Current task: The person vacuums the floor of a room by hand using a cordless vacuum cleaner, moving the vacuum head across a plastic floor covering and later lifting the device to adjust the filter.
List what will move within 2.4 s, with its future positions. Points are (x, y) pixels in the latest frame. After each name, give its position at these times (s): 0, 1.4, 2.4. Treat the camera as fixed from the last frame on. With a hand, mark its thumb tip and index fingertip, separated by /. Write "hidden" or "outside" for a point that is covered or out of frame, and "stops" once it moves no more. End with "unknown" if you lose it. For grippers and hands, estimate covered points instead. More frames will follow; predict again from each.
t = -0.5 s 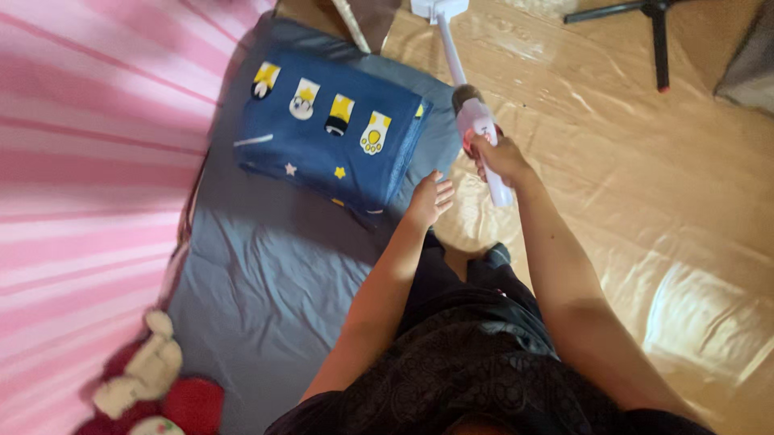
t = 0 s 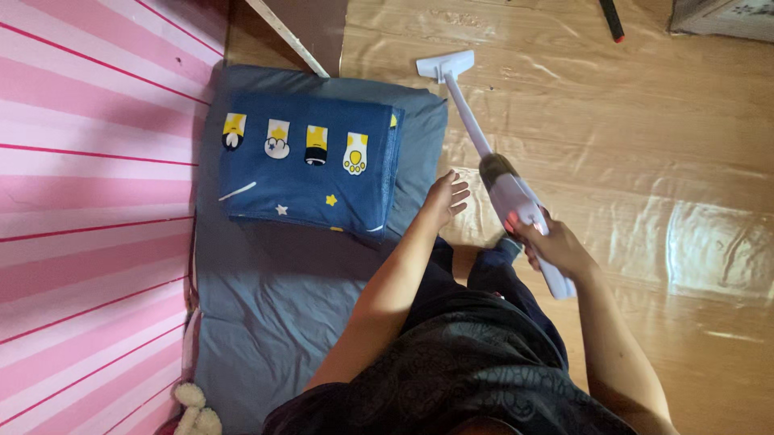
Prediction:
white cordless stick vacuum cleaner: (501, 179) (502, 121) (564, 119)
left hand: (451, 173)/(459, 176) (460, 174)/(471, 181) (461, 187)/(467, 191)
right hand: (516, 223)/(526, 244) (496, 152)/(499, 162) (551, 147)/(553, 159)

